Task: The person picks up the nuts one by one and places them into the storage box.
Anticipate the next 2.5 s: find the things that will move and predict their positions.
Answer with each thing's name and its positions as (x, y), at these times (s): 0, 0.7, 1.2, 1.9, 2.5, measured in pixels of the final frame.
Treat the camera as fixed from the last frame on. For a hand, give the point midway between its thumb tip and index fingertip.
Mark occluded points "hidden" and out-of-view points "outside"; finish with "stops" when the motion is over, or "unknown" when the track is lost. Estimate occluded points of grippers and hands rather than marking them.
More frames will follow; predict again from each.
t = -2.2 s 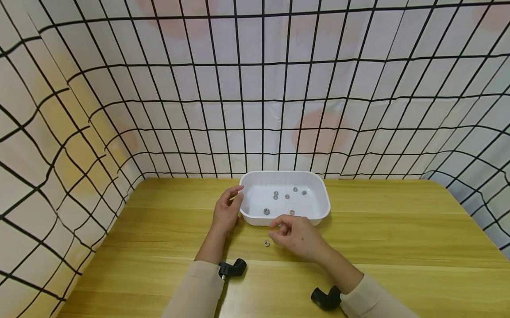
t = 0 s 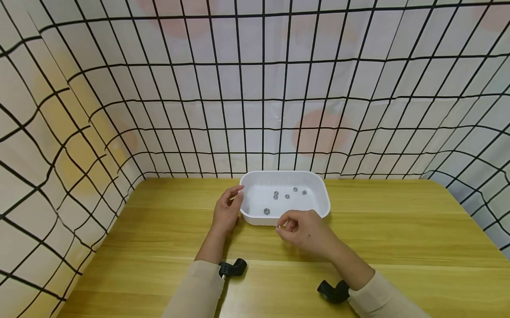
small silver hex nut: (279, 228) (285, 205) (284, 196) stops
right hand: (281, 231) (289, 208) (287, 197) (286, 196) (287, 192)

